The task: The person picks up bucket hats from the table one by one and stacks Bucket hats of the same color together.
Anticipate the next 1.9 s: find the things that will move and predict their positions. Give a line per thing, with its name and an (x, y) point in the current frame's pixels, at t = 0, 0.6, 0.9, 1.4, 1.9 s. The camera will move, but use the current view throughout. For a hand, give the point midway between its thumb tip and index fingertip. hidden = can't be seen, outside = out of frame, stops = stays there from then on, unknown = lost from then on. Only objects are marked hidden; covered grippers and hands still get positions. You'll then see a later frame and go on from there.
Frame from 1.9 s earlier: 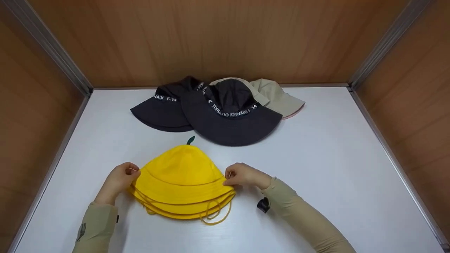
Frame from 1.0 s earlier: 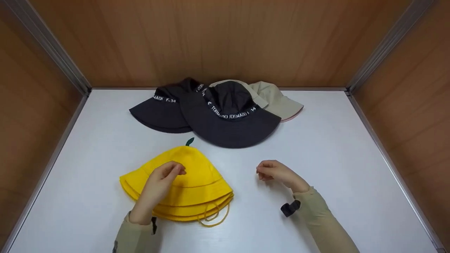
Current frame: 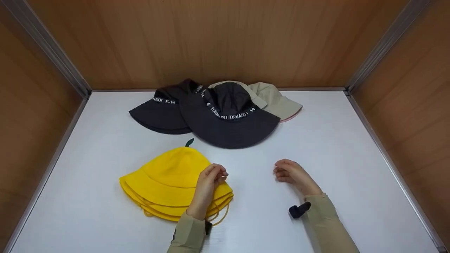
right hand: (272, 165) (267, 138) (261, 138) (253, 134) unknown

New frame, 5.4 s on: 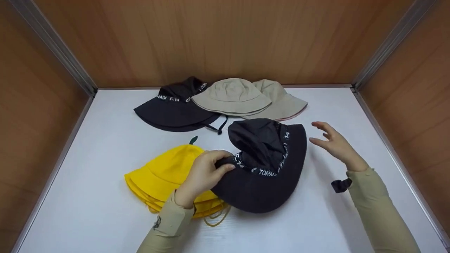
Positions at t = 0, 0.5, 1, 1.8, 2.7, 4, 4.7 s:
black bucket hat with white lettering: (262, 167) (280, 177) (296, 172) (291, 175) (289, 176) stops
left hand: (231, 163) (241, 164) (257, 155) (253, 159) (262, 181) (183, 123) (156, 120)
right hand: (308, 131) (303, 143) (318, 144) (312, 147) (305, 147) (273, 180) (272, 180)

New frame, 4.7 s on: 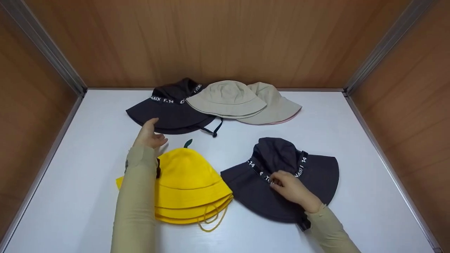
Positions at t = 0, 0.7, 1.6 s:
left hand: (150, 122) (150, 128) (159, 119)

